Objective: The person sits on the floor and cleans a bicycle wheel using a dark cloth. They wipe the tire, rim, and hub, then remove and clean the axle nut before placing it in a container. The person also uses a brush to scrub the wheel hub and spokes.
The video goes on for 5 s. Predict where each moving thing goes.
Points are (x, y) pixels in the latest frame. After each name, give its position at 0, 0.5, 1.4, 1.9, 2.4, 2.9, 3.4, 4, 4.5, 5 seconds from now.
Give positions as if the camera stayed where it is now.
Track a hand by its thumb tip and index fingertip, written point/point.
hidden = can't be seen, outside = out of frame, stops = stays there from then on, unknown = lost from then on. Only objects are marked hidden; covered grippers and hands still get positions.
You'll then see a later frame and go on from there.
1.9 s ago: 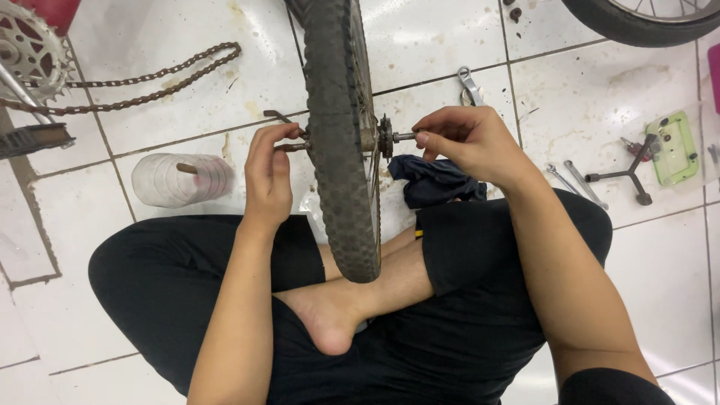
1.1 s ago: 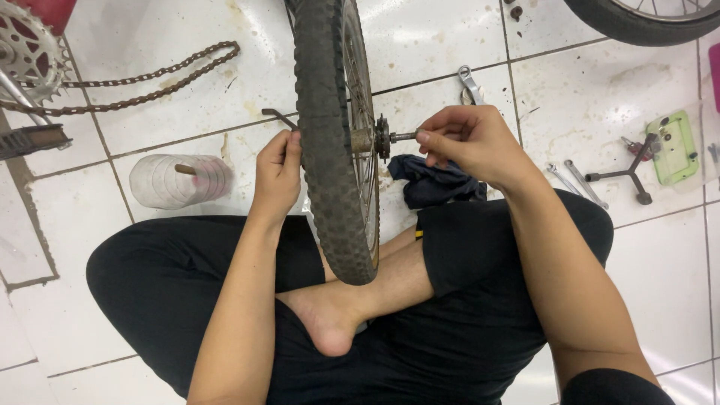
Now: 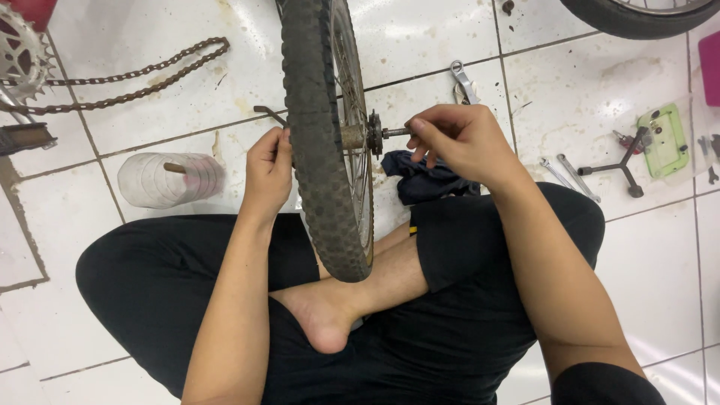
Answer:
left hand: (285, 130)/(293, 159) (284, 132)/(292, 160) (284, 132)/(292, 159) (285, 132)/(293, 159) (284, 133)/(291, 159) (285, 134)/(294, 161) (283, 133)/(292, 160) (282, 133)/(291, 158) (286, 132)/(302, 148) (290, 134)/(299, 145)
right hand: (415, 129)/(408, 129) (413, 131)/(408, 121) (413, 125)/(400, 123) (410, 135)/(402, 111) (409, 146)/(401, 106) (409, 138)/(399, 120) (409, 140)/(401, 123) (408, 136)/(398, 120) (407, 146)/(400, 127) (404, 129)/(396, 129)

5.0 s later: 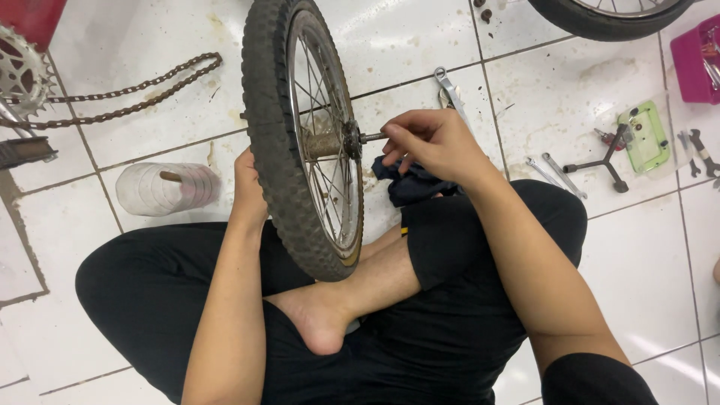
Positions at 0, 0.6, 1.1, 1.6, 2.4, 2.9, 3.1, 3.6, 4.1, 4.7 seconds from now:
small bicycle wheel with knobby tire and sprocket: (308, 139) (311, 138) (316, 139) (317, 135) (335, 128) (350, 126) (348, 128) (332, 128) stops
small metal axle nut: hidden hidden hidden hidden hidden hidden hidden hidden (354, 191) (334, 189)
dark navy cloth: (414, 181) (414, 181) (414, 181) (414, 181) (414, 181) (414, 181) (414, 181) (414, 181) (414, 181) (445, 179)
left hand: (281, 141)/(291, 152) (282, 143)/(291, 151) (276, 139)/(292, 158) (271, 136)/(291, 148) (328, 143)/(333, 151) (215, 131)/(255, 124) (247, 136)/(238, 125) (291, 172)/(246, 154) (356, 200)/(348, 182) (345, 193)/(329, 184)
right hand: (388, 132)/(382, 133) (408, 112)/(383, 121) (371, 140)/(368, 139) (376, 128)/(381, 150) (392, 113)/(400, 137) (375, 114)/(393, 132) (373, 118)/(392, 131) (410, 121)/(381, 115) (377, 151)/(345, 147) (456, 170)/(463, 152)

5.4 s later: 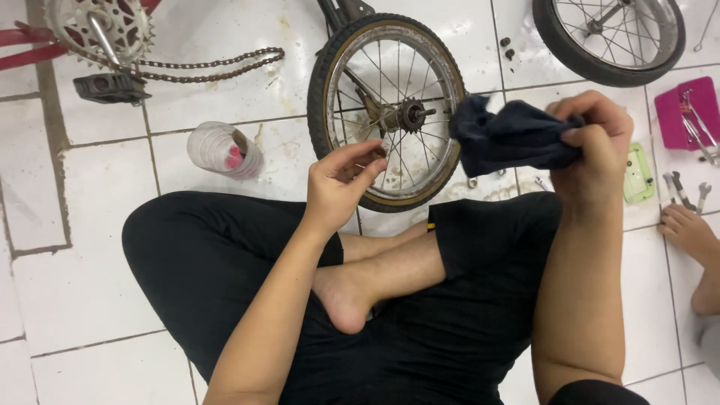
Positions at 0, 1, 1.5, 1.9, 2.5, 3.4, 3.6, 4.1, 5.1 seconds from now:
small metal axle nut: (381, 153) hidden hidden hidden hidden hidden hidden (355, 138) hidden
dark navy cloth: (512, 135) (398, 153) (385, 168) (389, 175) (391, 169) (384, 172) (385, 168) (409, 157) (385, 139)
left hand: (384, 165)/(381, 145) (385, 157)/(374, 128) (371, 151)/(366, 130) (389, 160)/(384, 157) (391, 166)/(387, 152) (387, 166)/(381, 155) (389, 168)/(380, 161) (350, 141)/(358, 131) (366, 150)/(364, 137)
right hand: (569, 142)/(563, 128) (413, 139)/(396, 149) (389, 153)/(362, 145) (398, 149)/(380, 167) (401, 145)/(381, 162) (402, 152)/(383, 185) (409, 153)/(388, 186) (448, 142)/(418, 164) (390, 152)/(378, 144)

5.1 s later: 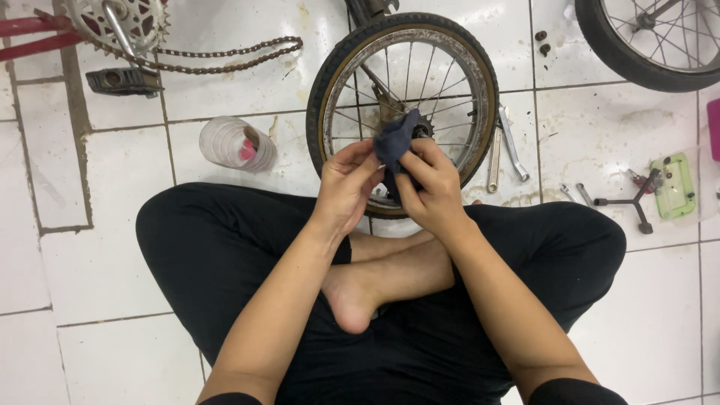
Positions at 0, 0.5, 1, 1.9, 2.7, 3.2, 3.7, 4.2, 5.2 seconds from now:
dark navy cloth: (396, 152) (390, 161) (394, 185) (415, 165) (377, 161) (378, 159) (383, 163) (379, 174) (382, 179)
left hand: (378, 156)/(376, 142) (368, 152)/(368, 138) (385, 161)/(382, 149) (369, 152)/(369, 136) (360, 148)/(362, 136) (362, 154)/(363, 144) (380, 167)/(377, 144) (375, 162)/(365, 142) (370, 161)/(366, 143)
right hand: (403, 162)/(390, 153) (396, 166)/(384, 155) (399, 162)/(390, 153) (441, 146)/(425, 132) (388, 169)/(378, 155) (383, 172)/(378, 157) (396, 166)/(379, 148) (380, 170)/(378, 157) (381, 168)/(378, 156)

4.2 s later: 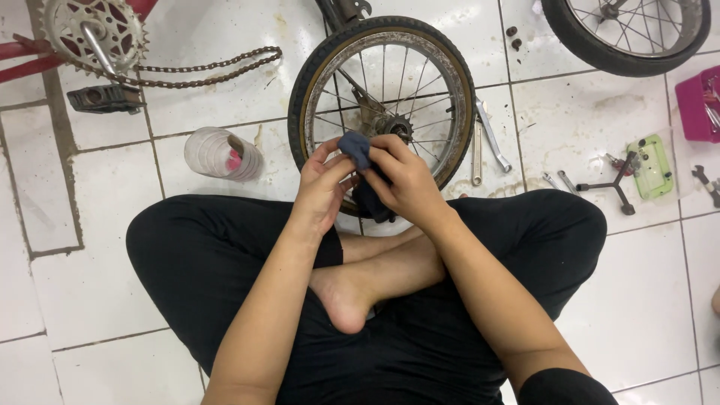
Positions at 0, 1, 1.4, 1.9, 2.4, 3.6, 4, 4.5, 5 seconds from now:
small metal axle nut: hidden hidden hidden hidden hidden (353, 149) (354, 146) (370, 155) hidden
dark navy cloth: (363, 171) (367, 175) (373, 174) (367, 169) (363, 166) (372, 165) (376, 158) (381, 165) (397, 166)
left hand: (360, 160)/(349, 141) (354, 159)/(350, 143) (358, 159)/(359, 140) (357, 155)/(351, 138) (351, 151)/(349, 134) (345, 145)/(340, 128) (349, 148)/(332, 121) (371, 165)/(337, 119) (380, 174)/(336, 120)
right hand: (363, 166)/(361, 153) (364, 164)/(360, 153) (366, 160)/(369, 156) (359, 170)/(363, 155) (364, 162)/(362, 151) (376, 159)/(384, 142) (389, 140)/(387, 135) (387, 150)/(387, 146) (405, 144)/(402, 141)

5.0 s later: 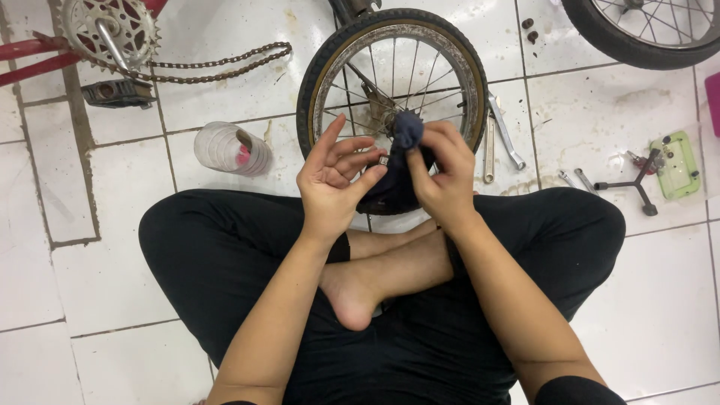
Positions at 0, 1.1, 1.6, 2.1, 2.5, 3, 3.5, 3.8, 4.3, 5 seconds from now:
small bicycle wheel with knobby tire and sprocket: (393, 110) (393, 110) (393, 110) (393, 110) (393, 110) (394, 110) (396, 116) (399, 113) (368, 108) (371, 99)
small metal axle nut: hidden (373, 149) (384, 155) (395, 163) (461, 130) (450, 124) (460, 115) (476, 114) (463, 121) (440, 117)
dark navy cloth: (399, 163) (446, 187) (539, 180) stops
left hand: (385, 171)/(341, 116) (368, 155)/(320, 111) (376, 154)/(357, 120) (390, 165)/(366, 129) (338, 131)/(295, 101) (339, 134)/(307, 110) (349, 134)/(325, 112) (376, 124)/(340, 96) (371, 117)/(339, 76) (406, 86)/(352, 49)
right hand: (411, 141)/(408, 138) (482, 152)/(479, 161) (452, 160)/(451, 129) (394, 168)/(389, 156) (461, 136)/(469, 114) (450, 130)/(450, 114) (459, 120)/(461, 108) (479, 116)/(481, 104) (465, 121)/(460, 115) (440, 121)/(438, 110)

